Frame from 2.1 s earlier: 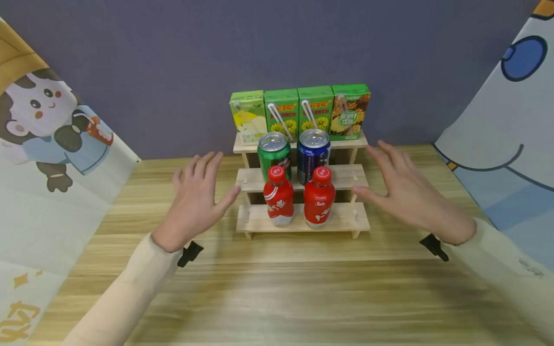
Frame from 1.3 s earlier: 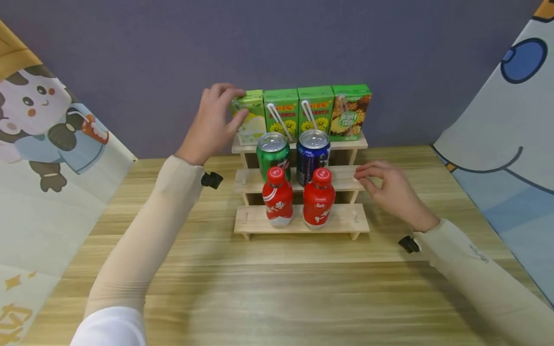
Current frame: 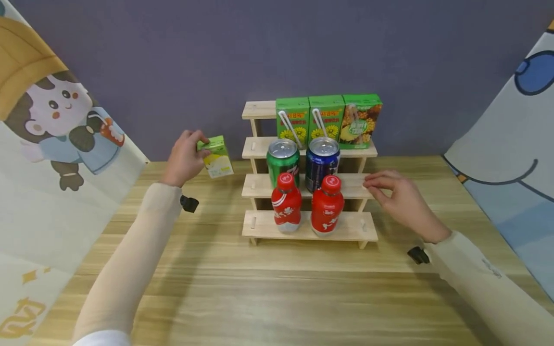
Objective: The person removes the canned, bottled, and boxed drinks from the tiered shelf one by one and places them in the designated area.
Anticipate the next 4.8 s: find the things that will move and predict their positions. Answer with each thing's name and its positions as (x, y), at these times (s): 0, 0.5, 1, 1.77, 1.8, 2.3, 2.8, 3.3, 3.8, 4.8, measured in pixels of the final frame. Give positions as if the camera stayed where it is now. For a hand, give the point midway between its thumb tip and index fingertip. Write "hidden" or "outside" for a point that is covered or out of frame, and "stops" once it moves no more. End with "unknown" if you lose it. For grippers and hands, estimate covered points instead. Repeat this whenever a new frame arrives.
light green and yellow drink carton: (216, 157) (229, 168) (231, 168) stops
green chrysanthemum tea carton: (293, 121) (293, 121) (293, 121) (293, 121) (293, 121) (293, 120) (274, 120) (215, 124) (196, 158) (210, 166)
left hand: (210, 147) (223, 160) (225, 160) (259, 116) (263, 114) (289, 110) (266, 113) (199, 119) (185, 154) (198, 161)

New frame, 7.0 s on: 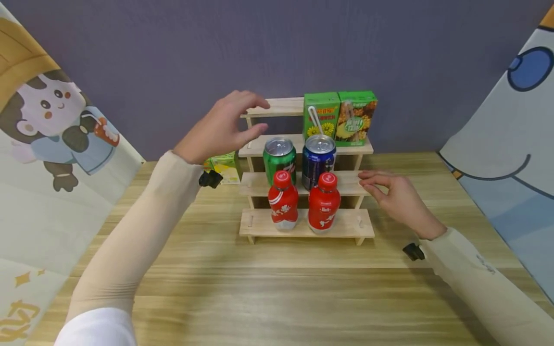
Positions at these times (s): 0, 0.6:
left hand: (270, 116) (316, 103)

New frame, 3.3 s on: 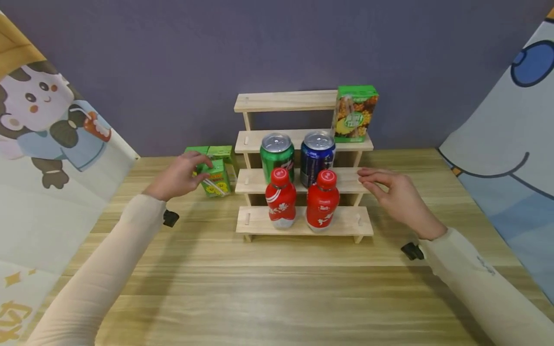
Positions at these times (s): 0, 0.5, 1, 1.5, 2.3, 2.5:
left hand: (211, 173) (217, 173) (218, 170) (225, 154) (274, 102) (298, 94)

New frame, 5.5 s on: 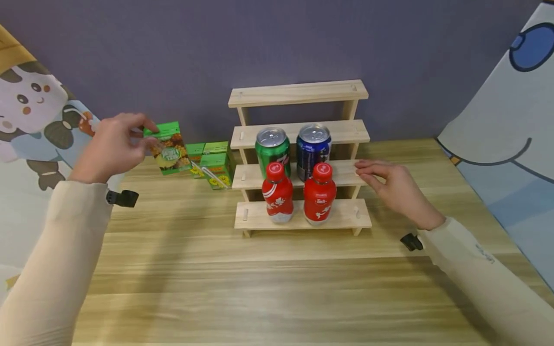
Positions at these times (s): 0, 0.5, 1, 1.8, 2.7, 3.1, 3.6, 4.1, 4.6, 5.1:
green and brown drink carton: (169, 148) (184, 176) (191, 174) (186, 161) stops
green 7-Up can: (273, 151) (273, 151) (273, 151) (273, 151) (273, 150) (263, 150) (209, 159) (206, 186) (213, 185) (214, 185)
left hand: (155, 138) (175, 168) (182, 171) (200, 157) (274, 149) (262, 146) (201, 153) (202, 183) (210, 185) (211, 184)

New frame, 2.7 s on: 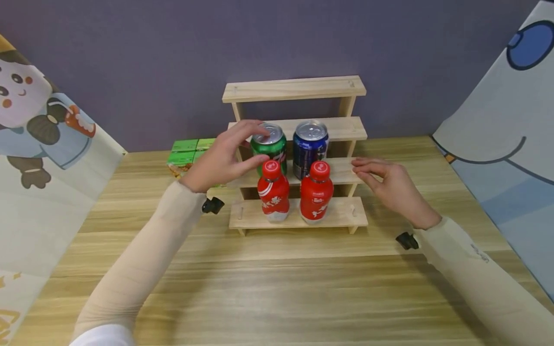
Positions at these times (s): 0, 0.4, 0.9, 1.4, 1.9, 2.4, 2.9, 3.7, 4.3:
green 7-Up can: (269, 148) (259, 148) (203, 157) (200, 185) (207, 184) (208, 185) (210, 191) stops
left hand: (270, 147) (258, 144) (194, 150) (195, 182) (204, 183) (205, 182) (212, 165) (290, 132) (307, 140)

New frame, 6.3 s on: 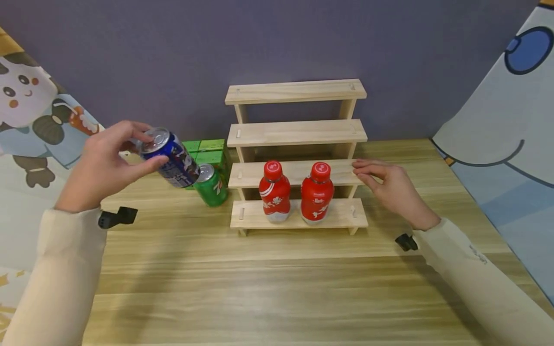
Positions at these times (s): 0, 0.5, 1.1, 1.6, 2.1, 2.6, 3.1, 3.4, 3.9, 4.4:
blue soda can: (171, 159) (166, 188) (180, 187) (183, 186) (181, 181) stops
red bottle with white stripes: (274, 192) (274, 192) (274, 192) (274, 192) (274, 192) (274, 192) (275, 192) (273, 191) (226, 195) (198, 207)
left hand: (157, 154) (160, 184) (176, 184) (179, 181) (212, 176) (262, 183) (279, 186) (276, 184) (223, 185) (194, 199)

